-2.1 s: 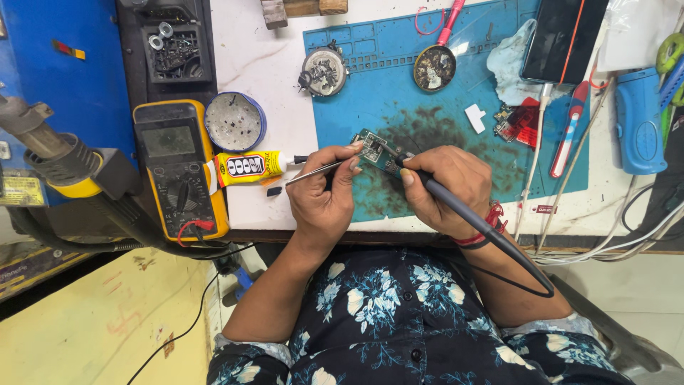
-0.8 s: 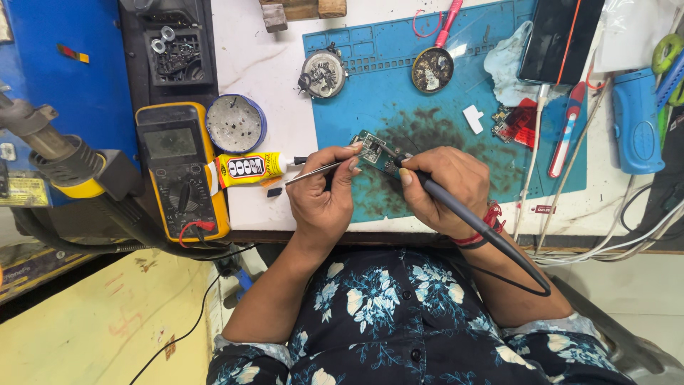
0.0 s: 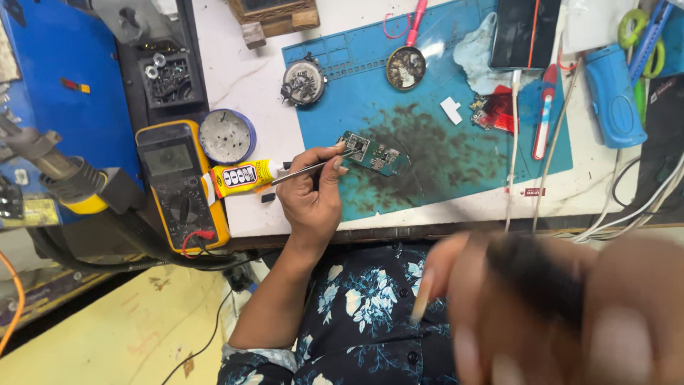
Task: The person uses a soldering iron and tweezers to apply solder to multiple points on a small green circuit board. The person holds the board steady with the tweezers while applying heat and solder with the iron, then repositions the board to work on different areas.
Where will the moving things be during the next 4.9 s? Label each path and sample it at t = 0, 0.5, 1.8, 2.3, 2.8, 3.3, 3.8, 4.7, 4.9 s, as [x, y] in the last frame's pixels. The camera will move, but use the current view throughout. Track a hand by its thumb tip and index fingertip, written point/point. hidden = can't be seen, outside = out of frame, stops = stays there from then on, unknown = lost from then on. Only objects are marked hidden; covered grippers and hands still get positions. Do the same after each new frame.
dark grey soldering iron: [529, 273] [467, 358] [425, 177] [443, 191] [439, 189] [449, 185] [441, 186] stops
right hand: [548, 336]/[504, 348] [519, 372]/[503, 375] [393, 169]/[405, 133] [389, 164]/[394, 155] [386, 164]/[391, 155] [394, 158]/[398, 152] [387, 161]/[394, 153] stops

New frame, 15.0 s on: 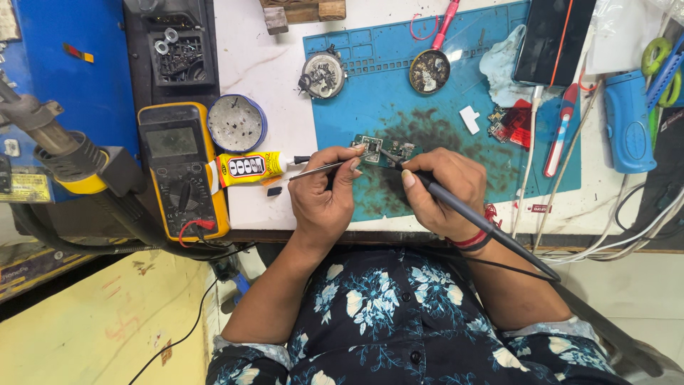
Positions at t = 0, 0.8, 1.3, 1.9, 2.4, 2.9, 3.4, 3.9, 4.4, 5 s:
dark grey soldering iron: [456, 203] [456, 202] [459, 196] [461, 199] [461, 200] [461, 200] [461, 200] [457, 199] [456, 193] [422, 185]
metal tweezers: [323, 168] [324, 167] [315, 171] [321, 168] [320, 169] [320, 169] [320, 168] [321, 168] [316, 169] [312, 202]
left hand: [353, 159]/[353, 149] [355, 158]/[354, 148] [352, 160]/[351, 151] [352, 157]/[352, 147] [352, 157]/[351, 147] [352, 158]/[351, 147] [352, 157]/[352, 147] [352, 157]/[352, 147] [349, 158]/[347, 148] [339, 187]/[332, 178]
right hand: [407, 171]/[411, 166] [407, 169]/[411, 164] [414, 163]/[425, 154] [405, 168]/[413, 163] [404, 167]/[412, 164] [404, 167]/[412, 165] [405, 167]/[412, 164] [405, 167]/[411, 163] [412, 165]/[419, 156] [394, 170]/[398, 151]

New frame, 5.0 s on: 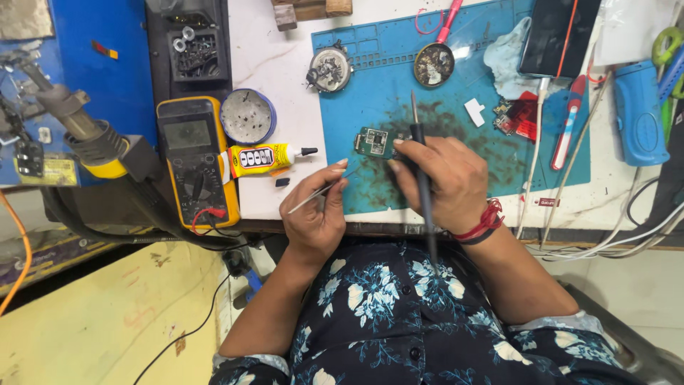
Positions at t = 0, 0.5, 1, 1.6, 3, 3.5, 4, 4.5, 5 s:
dark grey soldering iron: [423, 176] [418, 164] [420, 158] [508, 123] [487, 162] stops
metal tweezers: [316, 194] [305, 190] [325, 150] [328, 146] [333, 142] stops
small green circuit board: [385, 144] [388, 138] [389, 119] stops
left hand: [342, 179]/[335, 170] [340, 171]/[334, 158] [354, 140]/[352, 134] [358, 137]/[354, 129] [362, 132]/[360, 129] stops
right hand: [397, 162]/[400, 142] [416, 150]/[394, 127] [411, 142]/[407, 120] [463, 109]/[476, 83] [422, 143]/[428, 139] stops

